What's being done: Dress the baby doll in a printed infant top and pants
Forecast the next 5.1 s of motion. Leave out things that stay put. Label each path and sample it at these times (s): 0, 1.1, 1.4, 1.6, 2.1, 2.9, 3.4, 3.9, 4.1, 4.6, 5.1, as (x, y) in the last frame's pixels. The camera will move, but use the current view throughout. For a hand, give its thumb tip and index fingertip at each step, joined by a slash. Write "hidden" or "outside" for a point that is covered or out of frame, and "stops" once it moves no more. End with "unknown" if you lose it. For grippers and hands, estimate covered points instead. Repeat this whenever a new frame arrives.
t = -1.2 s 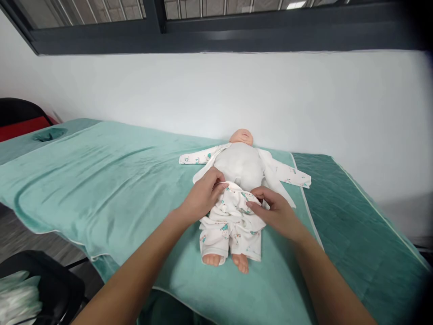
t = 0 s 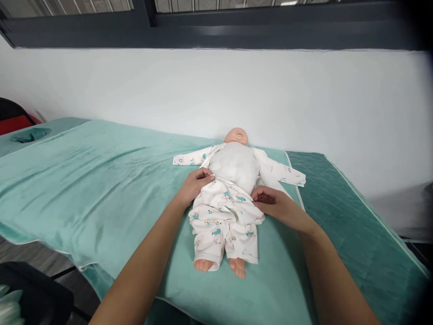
left hand: (215, 177)/(212, 179) (210, 172)/(208, 176) (209, 170)/(207, 174) (209, 172)/(208, 175) (207, 172)/(205, 174) (210, 186)/(213, 175) (210, 180)/(211, 174) (211, 177)/(210, 175) (212, 177)/(211, 172) (210, 170)/(205, 172) (214, 177)/(211, 177)
right hand: (253, 202)/(253, 202) (255, 173)/(256, 177) (255, 180)/(255, 183) (253, 186)/(255, 183) (256, 190)/(265, 200) (255, 192)/(254, 190) (254, 185)/(255, 182) (253, 186)/(257, 178) stops

